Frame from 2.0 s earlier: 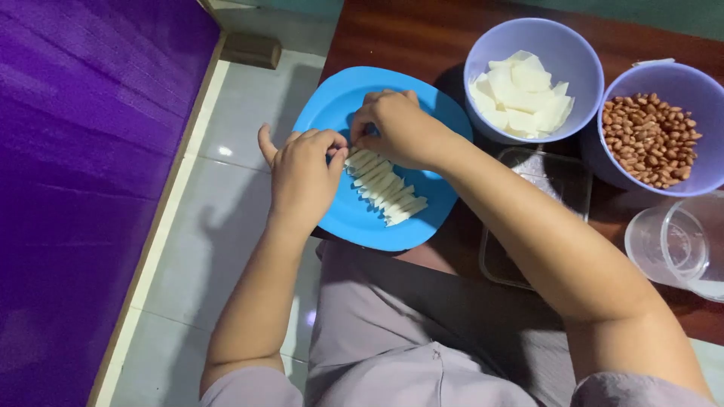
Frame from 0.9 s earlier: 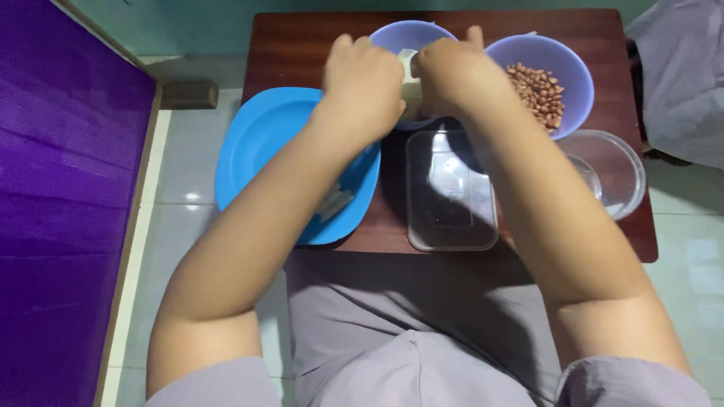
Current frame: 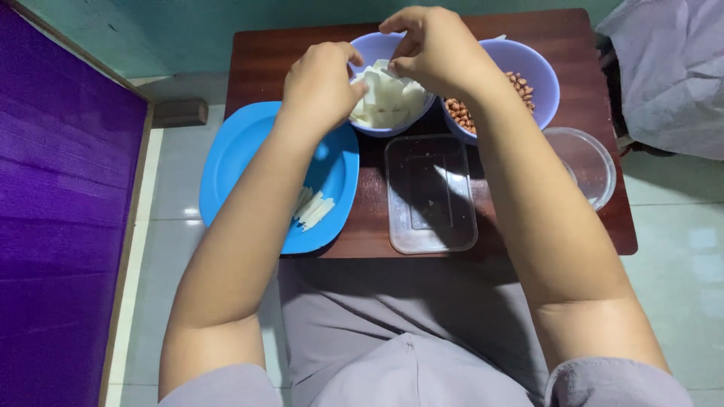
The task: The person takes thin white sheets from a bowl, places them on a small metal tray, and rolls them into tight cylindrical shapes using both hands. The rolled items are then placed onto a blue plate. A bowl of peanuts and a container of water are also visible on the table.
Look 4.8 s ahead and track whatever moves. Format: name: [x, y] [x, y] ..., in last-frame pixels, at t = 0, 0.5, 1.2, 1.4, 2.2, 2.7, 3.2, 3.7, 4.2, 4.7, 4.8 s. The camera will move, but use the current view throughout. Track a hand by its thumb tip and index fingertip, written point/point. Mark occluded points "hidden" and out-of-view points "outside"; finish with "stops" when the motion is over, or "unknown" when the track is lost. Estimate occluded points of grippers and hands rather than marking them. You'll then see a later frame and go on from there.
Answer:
thin white sheet: [382, 72] [422, 150] [431, 210] [433, 213] [423, 208] stops
left hand: [365, 85]/[360, 63] [418, 160]/[427, 153] [430, 217]/[431, 196] [430, 219]/[427, 211] [429, 218]/[428, 199] [428, 215]/[431, 196] [438, 212]/[428, 186] [453, 50]/[461, 64] [452, 55]/[454, 75] [459, 68]/[464, 75] [459, 70]/[469, 63]
right hand: [394, 68]/[381, 32] [426, 141]/[427, 104] [450, 206]/[458, 186] [456, 211]/[449, 208] [437, 217]/[437, 194] [438, 215]/[439, 199] [449, 218]/[452, 189] [511, 64]/[499, 56] [482, 73]/[498, 80] [503, 66]/[498, 70] [502, 64]/[509, 65]

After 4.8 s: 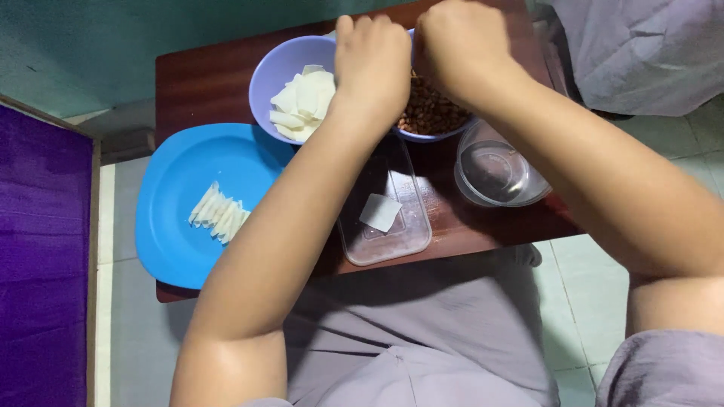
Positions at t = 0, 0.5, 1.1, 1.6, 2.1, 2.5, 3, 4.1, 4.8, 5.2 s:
left hand: [386, 65]/[396, 55] [376, 239]/[373, 228] [377, 236]/[375, 229] [381, 240]/[376, 235] [381, 239]/[377, 235] [379, 235]/[376, 232] [381, 240]/[376, 235] [375, 238]/[374, 235] [377, 237]/[372, 233] [376, 238]/[372, 230]
right hand: [430, 52]/[438, 52] [389, 225]/[386, 218] [385, 226]/[385, 222] [384, 232]/[386, 229] [384, 234]/[382, 229] [380, 244]/[379, 232] [383, 237]/[382, 230] [385, 233]/[386, 225] [386, 241]/[386, 234] [385, 237]/[388, 231]

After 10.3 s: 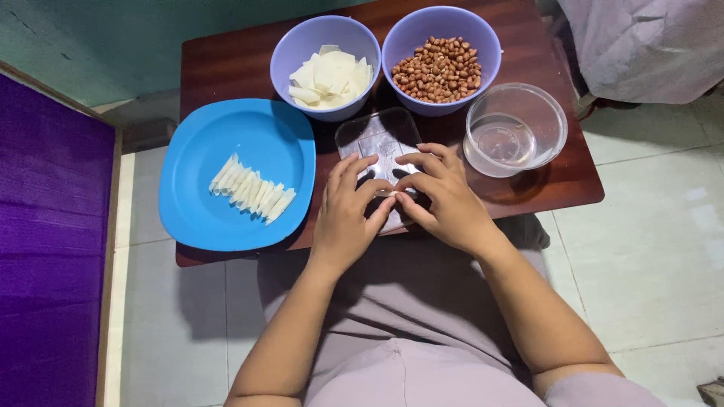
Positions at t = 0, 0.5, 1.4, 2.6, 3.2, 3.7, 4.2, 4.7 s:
thin white sheet: [390, 193] [388, 193] [390, 193] [292, 198] [203, 173] [214, 173] stops
left hand: [393, 199]/[388, 191] [396, 196]/[385, 191] [395, 198]/[386, 193] [296, 202]/[284, 192] [195, 179]/[197, 173] [207, 177]/[207, 175] [207, 180]/[203, 172] [289, 92]/[286, 82]
right hand: [398, 198]/[400, 194] [399, 198]/[395, 183] [397, 197]/[393, 188] [297, 198]/[287, 196] [205, 168]/[206, 166] [221, 174]/[222, 167] [221, 170]/[195, 148] [320, 90]/[311, 83]

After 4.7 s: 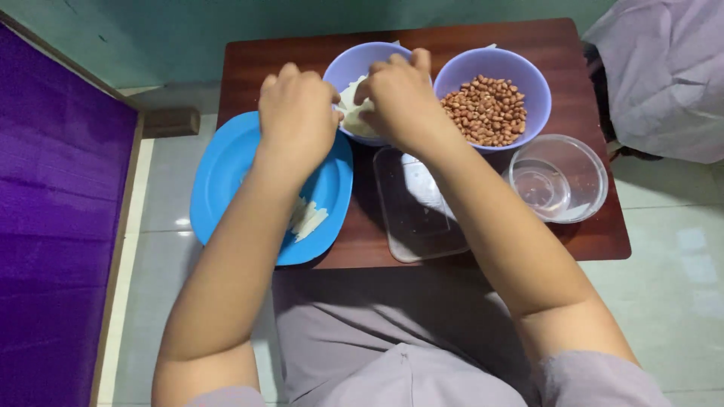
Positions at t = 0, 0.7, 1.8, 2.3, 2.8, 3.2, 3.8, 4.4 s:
thin white sheet: [352, 109] [396, 135] [443, 204] [444, 211] [442, 216] [431, 210] [431, 201] [435, 200]
left hand: [338, 111]/[336, 101] [409, 143]/[397, 131] [438, 209]/[442, 193] [438, 213]/[450, 189] [425, 214]/[440, 211] [426, 216]/[431, 207] [421, 211]/[423, 200] [443, 116]/[448, 128]
right hand: [368, 113]/[360, 104] [400, 148]/[403, 140] [437, 222]/[440, 186] [439, 222]/[447, 170] [457, 215]/[447, 212] [438, 218]/[435, 212] [437, 222]/[437, 217] [531, 107]/[528, 99]

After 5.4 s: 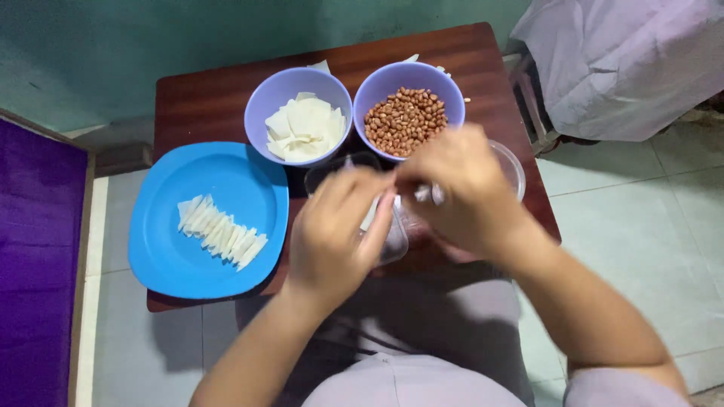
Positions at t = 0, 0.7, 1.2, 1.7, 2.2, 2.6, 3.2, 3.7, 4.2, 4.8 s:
left hand: [386, 194]/[391, 180] [363, 245]/[362, 232] [364, 248]/[359, 227] [355, 247]/[356, 228] [358, 244]/[357, 236] [357, 240]/[355, 236] [357, 242]/[355, 236] [356, 241]/[353, 237] [356, 247]/[357, 243] [358, 246]/[353, 238]
right hand: [400, 182]/[401, 182] [370, 227]/[365, 222] [363, 241]/[361, 236] [364, 240]/[361, 237] [362, 245]/[359, 239] [361, 248]/[359, 238] [362, 246]/[361, 238] [365, 239]/[362, 236] stops

